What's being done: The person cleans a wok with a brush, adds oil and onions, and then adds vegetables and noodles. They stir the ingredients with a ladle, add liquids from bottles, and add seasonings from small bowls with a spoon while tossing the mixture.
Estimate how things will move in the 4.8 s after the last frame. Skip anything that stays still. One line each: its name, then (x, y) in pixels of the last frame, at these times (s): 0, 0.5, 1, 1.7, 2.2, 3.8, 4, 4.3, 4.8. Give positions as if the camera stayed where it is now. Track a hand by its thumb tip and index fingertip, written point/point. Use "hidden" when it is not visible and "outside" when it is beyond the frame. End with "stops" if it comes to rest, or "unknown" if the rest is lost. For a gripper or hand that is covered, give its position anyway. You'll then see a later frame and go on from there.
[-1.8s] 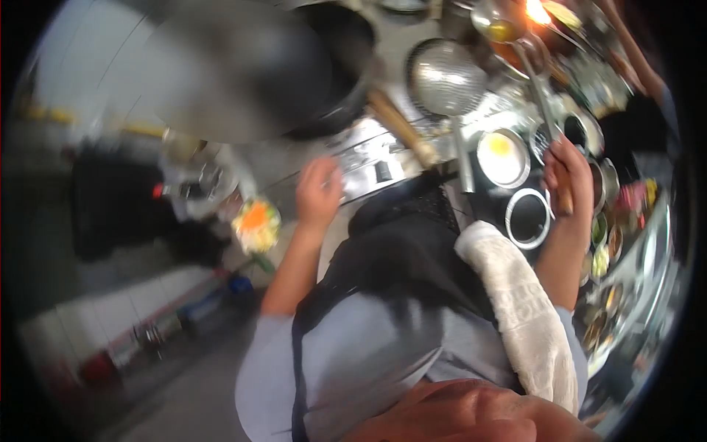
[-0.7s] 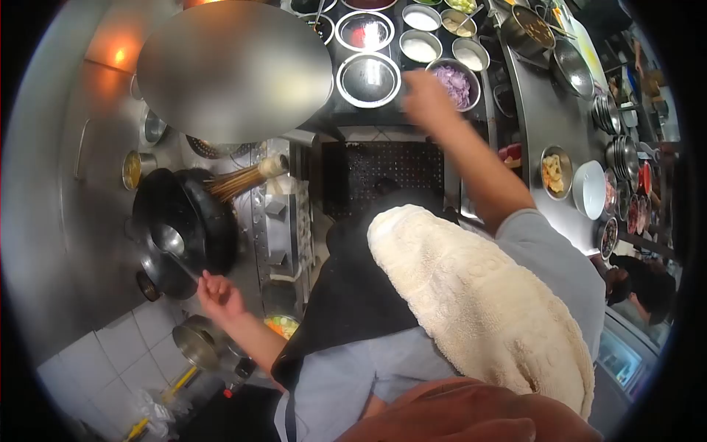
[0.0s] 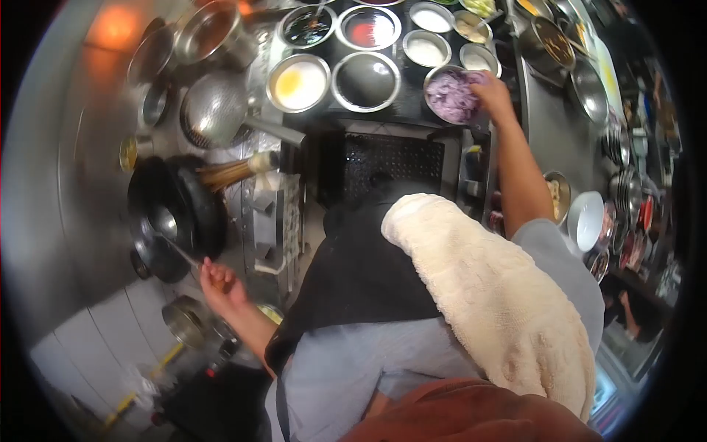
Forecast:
long steel ladle with wooden grip: (182, 253) (176, 301) (180, 312) (144, 225) (170, 214) (223, 230) (203, 213) (352, 77) (415, 64)
handful of sliced red onion: (466, 91) (177, 144) (162, 234) (162, 234) (171, 240) hidden (174, 214) stops
shallow steel bowl: (268, 316) (268, 316) (268, 316) (268, 316) (268, 316) (270, 318) (262, 317) (235, 312) (199, 256)
portion of chopped vegetables and noodles: (270, 314) (270, 314) (270, 314) (270, 314) (270, 314) (273, 314) (265, 314) (237, 311) (200, 258)
left hand: (202, 264)/(203, 260) (216, 308)/(212, 298) (228, 323)/(223, 313) (188, 231)/(178, 231) (194, 231)/(192, 231) (281, 338)/(282, 336) (285, 332)/(276, 331) (260, 326)/(250, 323) (215, 283)/(212, 273)
right hand: (471, 85)/(470, 75) (173, 159)/(165, 148) (127, 225)/(126, 220) (172, 215)/(168, 205) (185, 193)/(182, 193) (244, 242)/(240, 228) (257, 241)/(247, 225) (387, 143)/(382, 110) (445, 109)/(438, 102)

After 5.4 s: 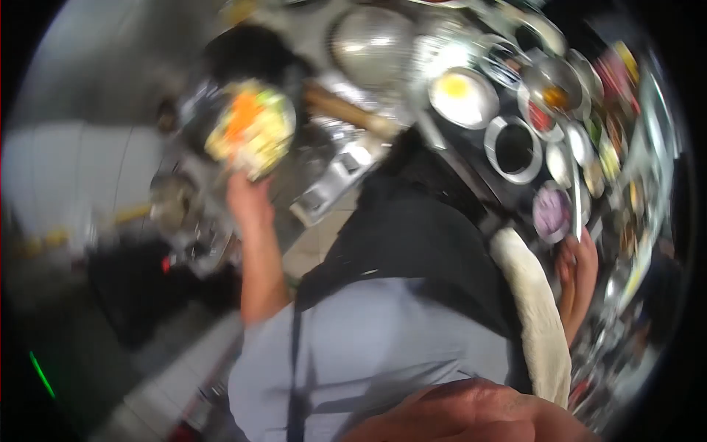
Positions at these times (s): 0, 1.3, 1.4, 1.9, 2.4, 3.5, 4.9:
long steel ladle with wooden grip: (572, 160) (268, 97) (275, 107) (314, 133) (314, 133) (245, 89) (265, 104)
black wok: (237, 80) (237, 80) (237, 80) (237, 80) (237, 80) (237, 80) (245, 120)
shallow steel bowl: (254, 129) (152, 133) (169, 123) (561, 249) hidden hidden hidden
portion of chopped vegetables and noodles: (251, 128) (244, 103) (244, 103) (244, 103) (244, 103) (244, 103) (220, 96)
dark grey cloth: (284, 224) (284, 224) (284, 224) hidden hidden (264, 148) (303, 187)
left hand: (245, 168)/(249, 161) (149, 159)/(153, 160) (167, 154)/(172, 156) (521, 244)/(522, 242) (462, 227)/(460, 223) (252, 159)/(268, 151) (279, 176)/(284, 171)
right hand: (572, 235)/(567, 213) (298, 118)/(288, 102) (303, 127)/(300, 113) (551, 271)/(548, 264) (522, 226)/(513, 224) (295, 104)/(297, 88) (334, 109)/(316, 89)

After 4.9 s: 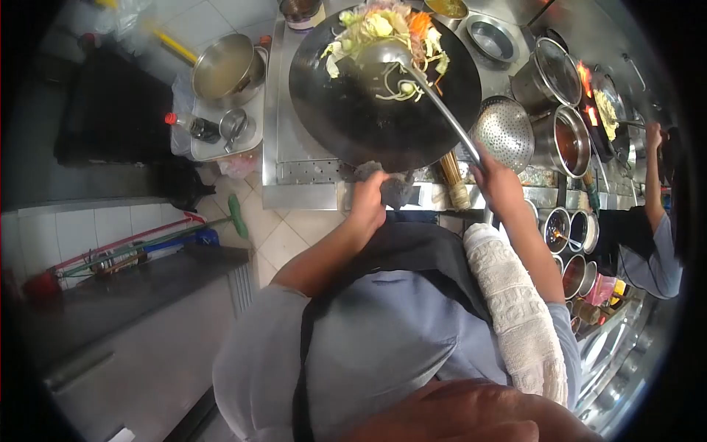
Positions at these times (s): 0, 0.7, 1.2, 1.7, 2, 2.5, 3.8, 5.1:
long steel ladle with wooden grip: (440, 108) (450, 128) (456, 128) (450, 114) (458, 83) (451, 104) (453, 128) (528, 51)
black wok: (384, 86) (387, 71) (386, 76) (384, 61) (385, 60) (387, 68) (390, 62) (398, 54)
portion of chopped vegetables and noodles: (384, 46) (381, 75) (382, 64) (385, 46) (383, 58) (387, 72) (378, 62) (391, 56)
dark grey cloth: (387, 186) (387, 146) (390, 155) (388, 141) (392, 133) (394, 144) (396, 136) (395, 145)
left hand: (381, 160)/(388, 160) (385, 136)/(390, 138) (385, 138)/(393, 139) (387, 130)/(393, 131) (378, 107)/(392, 113) (389, 122)/(393, 126) (388, 116)/(391, 121) (370, 117)/(388, 120)
right hand: (476, 169)/(479, 142) (499, 187)/(493, 158) (516, 183)/(509, 153) (498, 183)/(497, 156) (474, 134)/(478, 119) (498, 160)/(493, 129) (468, 198)/(475, 187) (527, 62)/(520, 62)

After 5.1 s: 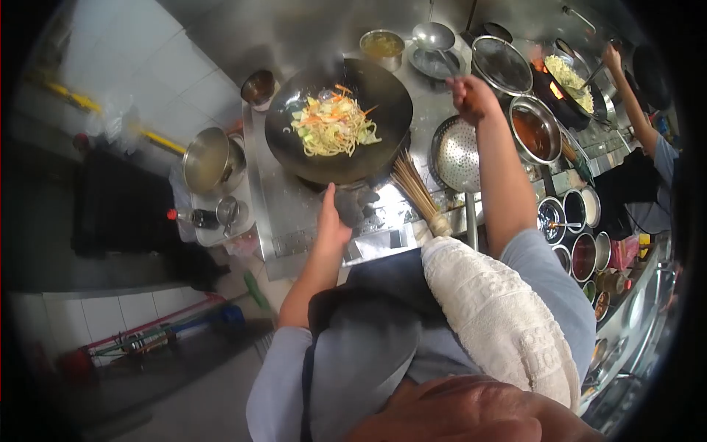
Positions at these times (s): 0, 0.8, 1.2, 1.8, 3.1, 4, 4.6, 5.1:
long steel ladle with wooden grip: (451, 66) (443, 56) (448, 51) (450, 43) (452, 40) (449, 65) (412, 120) (444, 59)
black wok: (339, 119) (338, 125) (342, 152) (344, 141) (345, 144) (337, 126) (336, 128) (340, 123)
portion of chopped vegetables and noodles: (334, 123) (334, 128) (335, 152) (336, 140) (342, 137) (340, 131) (338, 135) (340, 125)
dark grey cloth: (353, 204) (360, 192) (366, 235) (362, 212) (369, 233) (360, 192) (361, 192) (351, 198)
left hand: (331, 184)/(348, 181) (346, 174)/(350, 174) (354, 205)/(361, 202) (353, 198)/(360, 195) (358, 217)/(363, 212) (348, 178)/(351, 178) (349, 177)/(352, 178) (337, 178)/(347, 182)
right hand: (455, 77)/(449, 80) (443, 53)/(446, 58) (453, 46)/(455, 52) (453, 36)/(448, 44) (454, 30)/(460, 37) (461, 67)/(450, 73) (438, 170)/(437, 145) (444, 66)/(447, 72)

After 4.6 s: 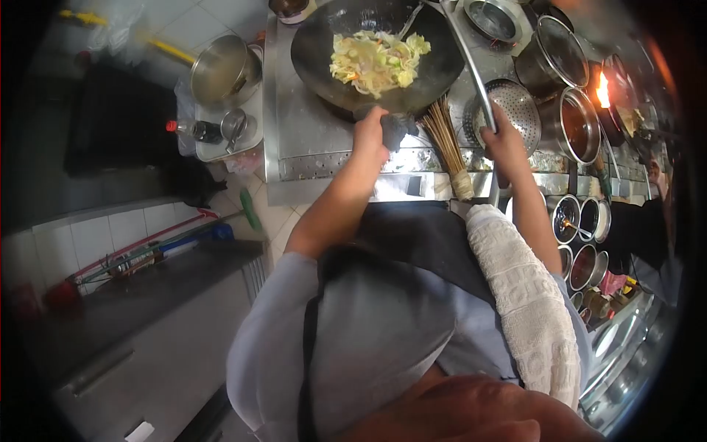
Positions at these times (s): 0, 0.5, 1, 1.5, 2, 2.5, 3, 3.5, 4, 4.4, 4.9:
long steel ladle with wooden grip: (471, 69) (517, 21) (518, 15) (519, 15) (520, 16) (521, 15) (522, 13) (523, 13) (522, 30) (500, 52) (517, 51)
dark grey cloth: (392, 128) (382, 131) (370, 167) (373, 174) (374, 166) (387, 127) (387, 126) (385, 128) (385, 127) (389, 125) (380, 133)
left hand: (383, 108)/(386, 110) (371, 107)/(379, 113) (345, 146)/(365, 147) (362, 159)/(372, 159) (349, 149)/(368, 151) (362, 108)/(384, 108) (373, 102)/(382, 106) (373, 103)/(384, 104) (380, 108)/(385, 108) (382, 107)/(386, 106) (378, 110)/(386, 117)
right hand: (486, 129)/(489, 102) (515, 28)/(517, 34) (526, 13)/(513, 16) (526, 13)/(515, 16) (528, 13)/(519, 17) (528, 10)/(523, 17) (530, 10)/(520, 15) (532, 10)/(520, 16) (544, 48)/(530, 51) (517, 105)/(515, 84) (519, 65)/(516, 69)

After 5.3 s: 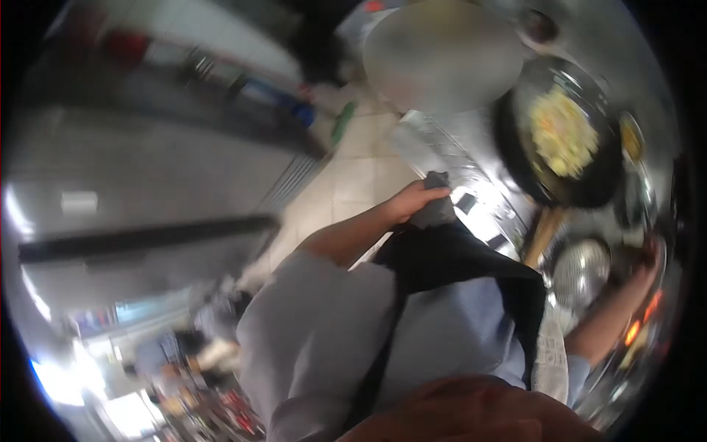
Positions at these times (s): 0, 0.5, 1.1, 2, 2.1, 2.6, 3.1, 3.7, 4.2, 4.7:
long steel ladle with wooden grip: (646, 218) (648, 213) (651, 220) (652, 218) (652, 218) (653, 220) (650, 231) (628, 226) (605, 184) (579, 200)
dark grey cloth: (435, 201) (351, 222) (362, 201) (462, 195) (480, 198) (505, 194) (530, 195) (528, 186) stops
left hand: (446, 188)/(449, 194) (362, 222)/(357, 207) (372, 205)/(370, 198) (470, 183)/(467, 177) (489, 186)/(486, 182) (512, 171)/(513, 182) (538, 166)/(541, 178) (540, 177)/(540, 179) (539, 174)/(538, 176) (539, 169)/(539, 174)
right hand: (655, 242)/(650, 231) (656, 223)/(652, 216) (655, 224)/(649, 220) (657, 225)/(650, 218) (657, 224)/(649, 217) (657, 228)/(650, 222) (653, 240)/(645, 235) (610, 261)/(615, 248) (585, 224)/(602, 208) (583, 283)/(592, 249)

